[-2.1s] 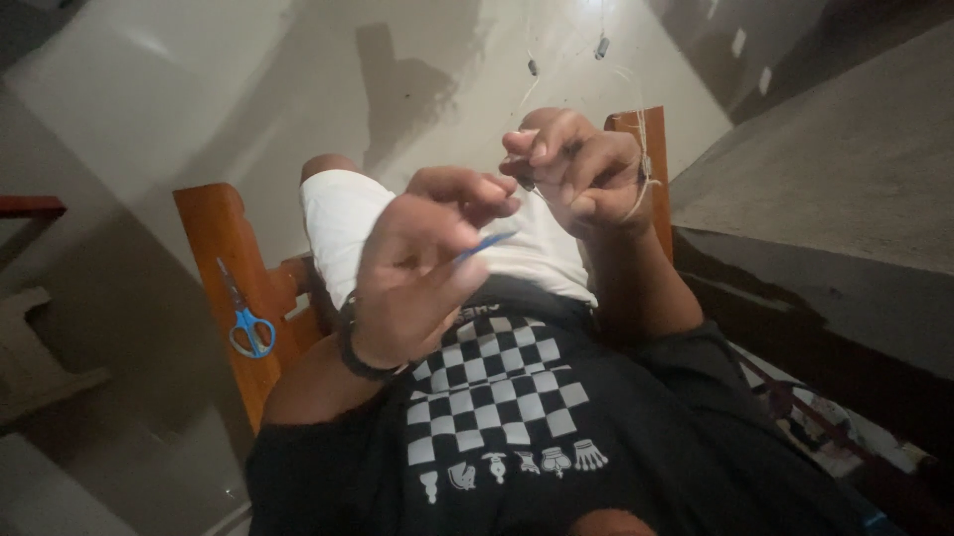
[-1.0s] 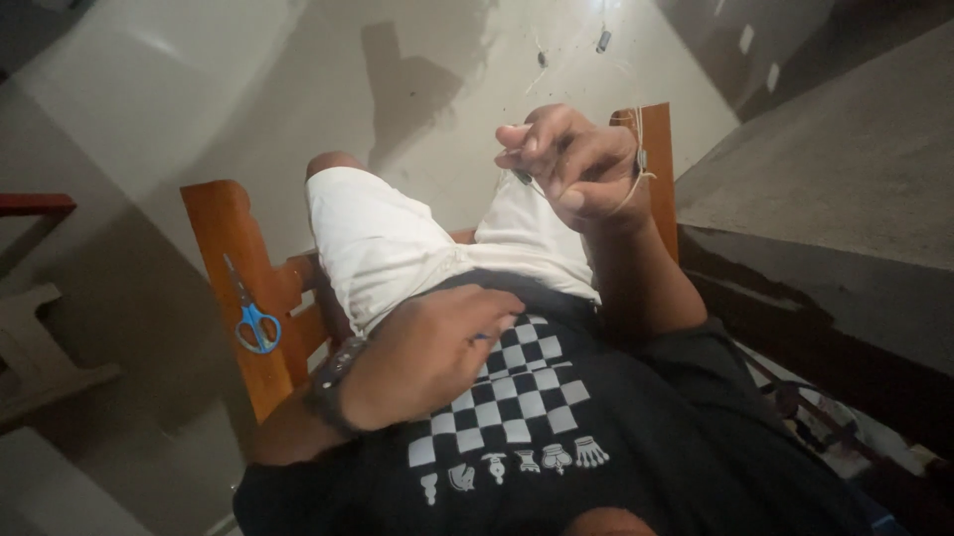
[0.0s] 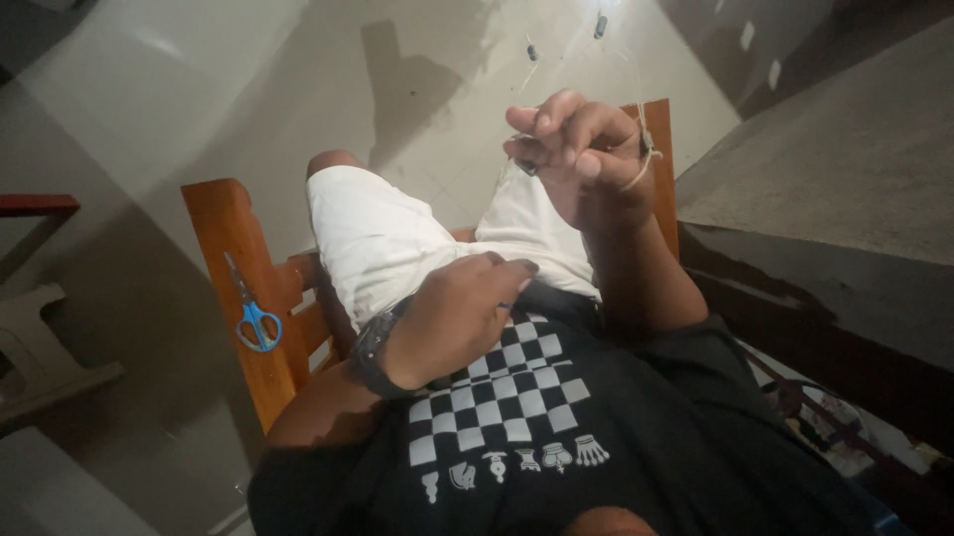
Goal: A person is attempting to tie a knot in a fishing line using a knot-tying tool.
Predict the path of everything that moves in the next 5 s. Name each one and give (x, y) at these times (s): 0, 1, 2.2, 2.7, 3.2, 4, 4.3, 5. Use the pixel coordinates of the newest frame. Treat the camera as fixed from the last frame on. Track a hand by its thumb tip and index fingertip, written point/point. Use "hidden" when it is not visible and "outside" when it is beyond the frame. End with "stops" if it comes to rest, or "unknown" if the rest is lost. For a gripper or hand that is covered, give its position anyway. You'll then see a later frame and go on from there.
blue netting needle (knot-tying tool): (502, 305) (391, 236) (401, 270) (460, 220) (448, 231) (424, 247) (527, 236) (555, 207)
fishing line with sinker weights: (574, 149) (573, 166) (579, 178) (592, 193) (580, 216) (588, 211) (584, 208) (599, 216)
left hand: (503, 291)/(535, 274) (421, 217)/(450, 221) (371, 226)/(400, 226) (428, 160)/(454, 165) (424, 168)/(448, 178) (431, 240)/(450, 213) (485, 253)/(508, 226) (487, 216)/(535, 200)
right hand: (575, 162)/(571, 161) (545, 175)/(550, 133) (519, 18)/(520, 39) (627, 80)/(544, 99) (622, 136)/(541, 113) (652, 136)/(538, 125) (664, 144)/(543, 126) (663, 158)/(546, 134)

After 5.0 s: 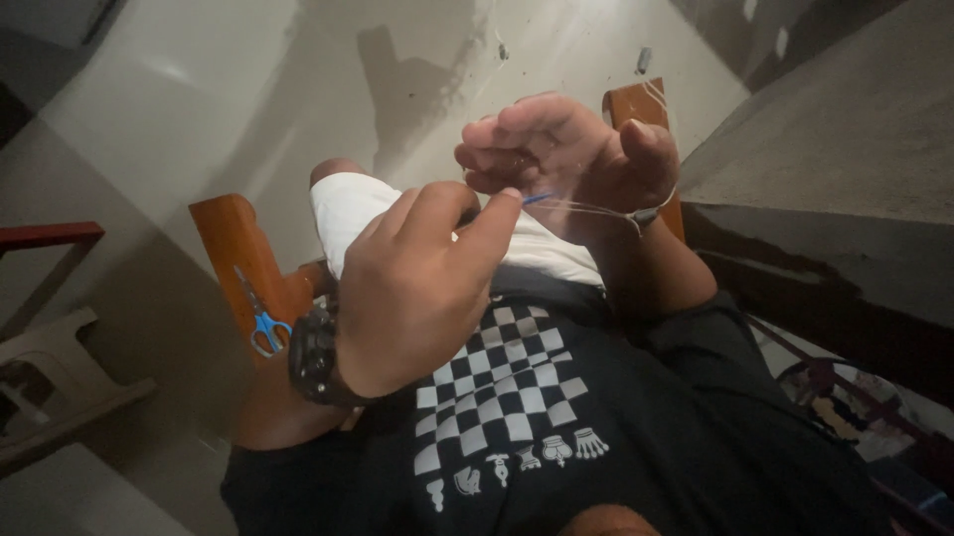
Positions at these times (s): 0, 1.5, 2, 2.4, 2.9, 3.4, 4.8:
blue netting needle (knot-tying tool): (529, 199) (389, 343) (525, 279) (540, 287) (529, 307) (527, 316) (506, 170)
fishing line with sinker weights: (574, 205) (513, 141) (550, 156) (571, 153) (563, 160) (559, 166) (569, 166)
left hand: (462, 214)/(508, 194) (426, 308)/(445, 274) (536, 269)/(549, 248) (561, 279)/(564, 268) (564, 303)/(559, 294) (550, 312)/(553, 312) (463, 167)/(485, 167)
right hand: (636, 140)/(511, 126) (538, 180)/(511, 163) (583, 143)/(549, 141) (595, 151)/(566, 136) (586, 164)/(559, 172) (583, 175)/(554, 180) (565, 187)/(556, 186)

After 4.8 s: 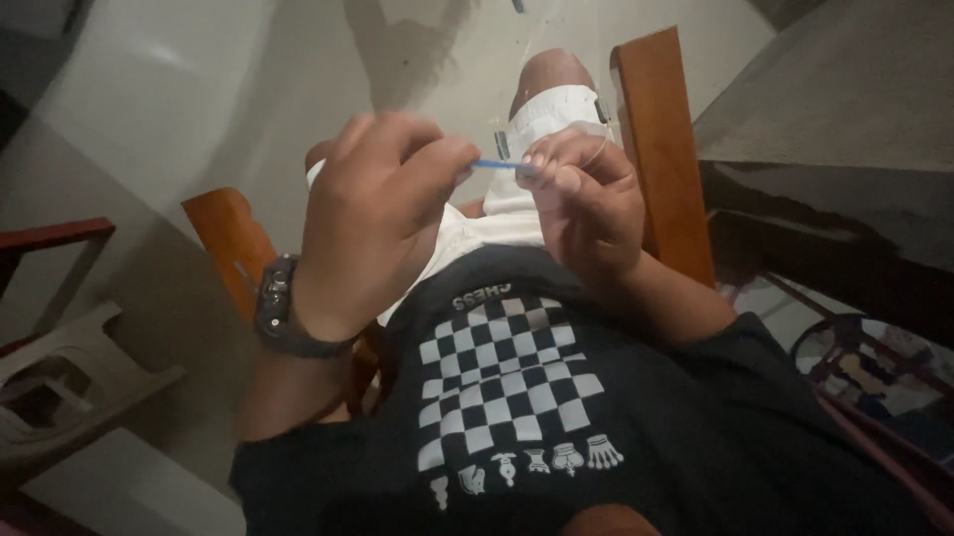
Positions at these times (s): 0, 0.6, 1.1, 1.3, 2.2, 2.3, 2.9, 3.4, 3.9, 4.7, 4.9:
blue netting needle (knot-tying tool): (492, 164) (569, 179) (593, 322) (516, 285) (529, 291) (528, 293) (507, 294) (504, 241) (321, 367) (500, 293) (521, 290)
fishing line with sinker weights: (563, 153) (580, 136) (530, 146) (534, 149) (539, 157) stops
left hand: (444, 163)/(468, 163) (547, 184)/(552, 151) (591, 339)/(600, 331) (521, 297)/(524, 292) (527, 268)/(507, 221) (524, 266)/(505, 217) (508, 247)/(514, 181) (500, 231)/(493, 174) (373, 354)/(363, 336) (499, 285)/(511, 285) (508, 282)/(524, 279)
right hand: (561, 177)/(550, 178) (549, 206)/(537, 184) (529, 174)/(526, 169) (539, 173)/(532, 173) (542, 182)/(533, 183) (542, 181)/(532, 183) (541, 190)/(533, 190) (538, 194)/(534, 194) (533, 185)/(526, 186) (536, 185)/(528, 185) (546, 187)/(540, 185)

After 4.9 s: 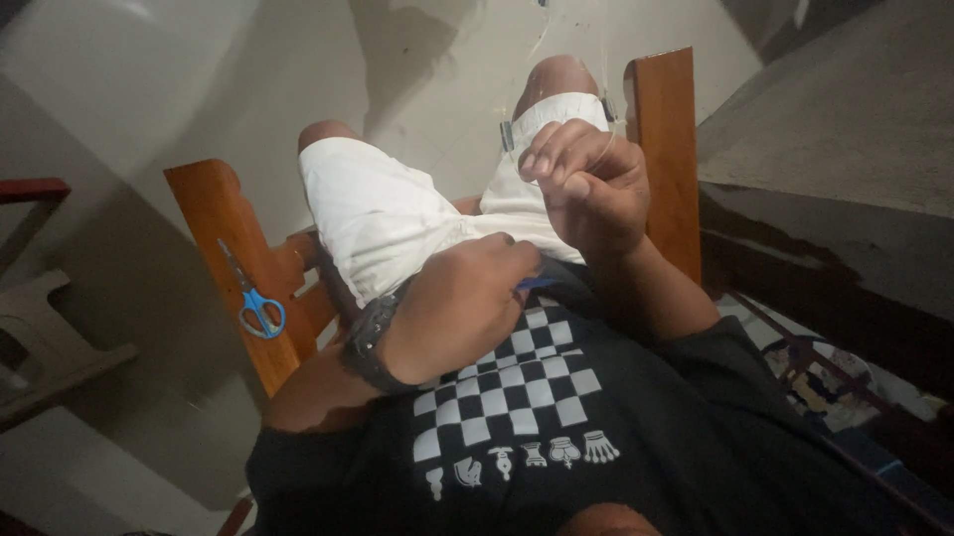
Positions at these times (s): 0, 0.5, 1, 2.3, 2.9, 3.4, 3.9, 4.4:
blue netting needle (knot-tying tool): (534, 283) (527, 309) (434, 252) (498, 220) (539, 170) (588, 166) (520, 170) (589, 195)
fishing line with sinker weights: (563, 153) (568, 144) (575, 144) (578, 146) (586, 150) (610, 138) (586, 152) (588, 151)
left hand: (522, 274)/(536, 273) (529, 300)/(531, 314) (467, 246)/(499, 232) (496, 219)/(522, 194) (529, 180)/(537, 157) (555, 189)/(591, 137) (499, 177)/(501, 169) (561, 190)/(582, 167)
right hand: (569, 183)/(562, 182) (575, 166)/(565, 169) (603, 157)/(577, 165) (581, 168)/(573, 168) (572, 183)/(565, 184) (564, 190)/(562, 181) (574, 181)/(568, 183) (554, 201)/(542, 182)

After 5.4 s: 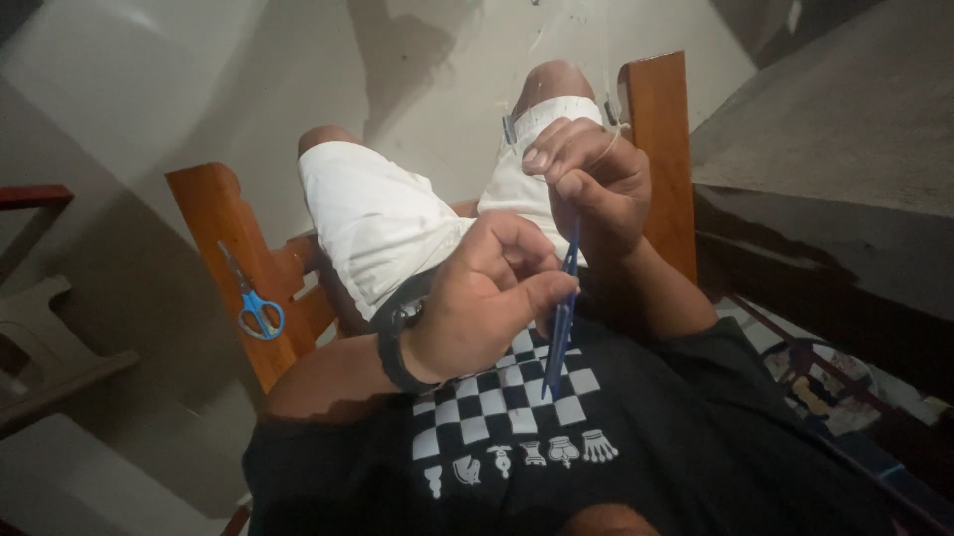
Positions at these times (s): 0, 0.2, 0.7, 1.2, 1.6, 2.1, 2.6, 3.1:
blue netting needle (knot-tying tool): (563, 310) (558, 298) (542, 280) (535, 276) (514, 227) (500, 225) (345, 240) (448, 278)
left hand: (566, 283)/(546, 255) (557, 273)/(539, 246) (536, 242)/(536, 169) (531, 237)/(532, 171) (503, 197)/(501, 129) (484, 198)/(476, 161) (333, 254)/(325, 230) (481, 269)/(492, 251)

